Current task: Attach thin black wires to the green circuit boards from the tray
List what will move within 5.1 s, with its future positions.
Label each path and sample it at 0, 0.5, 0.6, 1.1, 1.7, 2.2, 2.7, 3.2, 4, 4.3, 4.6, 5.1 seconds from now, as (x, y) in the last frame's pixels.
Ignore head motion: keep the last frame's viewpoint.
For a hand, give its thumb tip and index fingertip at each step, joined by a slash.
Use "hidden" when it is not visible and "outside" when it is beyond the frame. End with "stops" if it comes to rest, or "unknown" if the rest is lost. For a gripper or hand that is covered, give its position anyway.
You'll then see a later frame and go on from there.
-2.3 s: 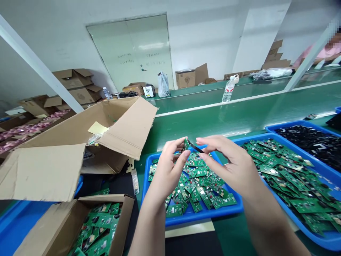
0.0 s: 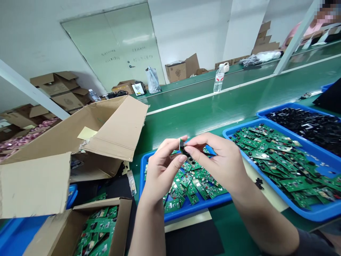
green circuit board: (182, 147) (186, 161) (185, 164) (184, 166) (184, 163) (182, 158) (182, 163) (183, 169) (182, 148) (180, 147) (180, 148) (178, 144)
thin black wire strip: (205, 154) (201, 152) (204, 154) (205, 158) (203, 155) (204, 149) (202, 143) (190, 147) (190, 124) (197, 120) (202, 116) (198, 150)
left hand: (188, 157)/(191, 140) (187, 161)/(195, 146) (186, 163)/(196, 149) (184, 164)/(194, 152) (182, 161)/(191, 146) (179, 156)/(188, 139) (180, 158)/(188, 149) (188, 163)/(194, 156) (175, 153)/(183, 137) (175, 152)/(181, 136) (176, 154)/(181, 136) (176, 151)/(179, 134)
right hand: (189, 146)/(187, 151) (190, 152)/(183, 152) (190, 154)/(186, 154) (190, 155)/(187, 156) (189, 155)/(189, 145) (192, 144)/(190, 149) (194, 141)/(190, 147) (199, 142)/(186, 146) (194, 154)/(185, 147) (192, 146)/(187, 152) (193, 149)/(185, 155) (192, 152)/(189, 147)

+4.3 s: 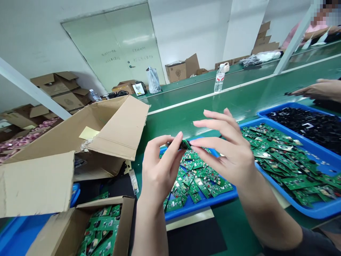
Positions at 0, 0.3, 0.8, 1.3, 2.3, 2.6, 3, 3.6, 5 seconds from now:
green circuit board: (184, 145) (184, 146) (181, 142) (186, 146) (187, 151) (186, 147) (185, 145) (186, 149) (191, 154)
thin black wire strip: (201, 118) (206, 114) (202, 148) (210, 178) (221, 180) (226, 177) (219, 172) (227, 179) hidden
left hand: (179, 150)/(186, 133) (179, 152)/(186, 134) (180, 149)/(182, 132) (180, 151)/(186, 137) (180, 153)/(188, 139) (181, 151)/(189, 137) (187, 151)/(188, 136) (187, 154)/(187, 141) (189, 152)/(194, 143)
right hand: (196, 144)/(191, 150) (197, 146)/(190, 152) (196, 149)/(193, 145) (190, 148)/(183, 147) (190, 150)/(190, 156) (189, 148)/(187, 149) (189, 150)/(191, 148) (190, 151)/(186, 152) (194, 150)/(198, 157)

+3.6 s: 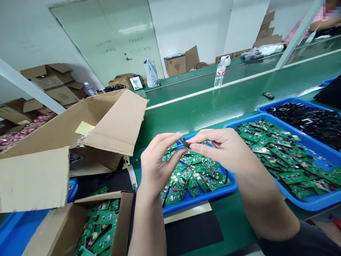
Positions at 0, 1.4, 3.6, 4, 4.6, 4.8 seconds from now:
green circuit board: (184, 144) (189, 150) hidden hidden hidden hidden
thin black wire strip: (226, 175) hidden (258, 141) hidden hidden hidden
left hand: (186, 149)/(186, 136) (188, 147)/(193, 137) unknown
right hand: (189, 146)/(185, 147) (193, 145)/(197, 152) (243, 145)/(249, 139) (297, 147)/(302, 145) (272, 130)/(279, 128) (263, 125)/(269, 123)

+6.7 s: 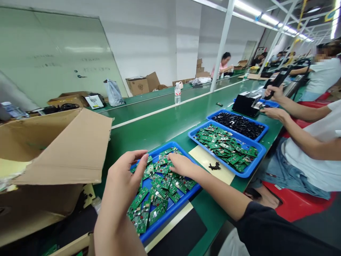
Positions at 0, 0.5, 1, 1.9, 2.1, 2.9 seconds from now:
thin black wire strip: hidden hidden (171, 135) (177, 146) (179, 149) (166, 146)
green circuit board: hidden hidden (153, 151) (134, 157) (133, 159) (126, 163)
left hand: (148, 156)/(148, 155) (145, 158)/(148, 157) (154, 162)/(149, 150) (119, 147)/(135, 148) (118, 151)/(134, 146) (136, 152)/(132, 150)
right hand: (168, 167)/(168, 161) (175, 162)/(171, 155) (157, 145)/(165, 130) unknown

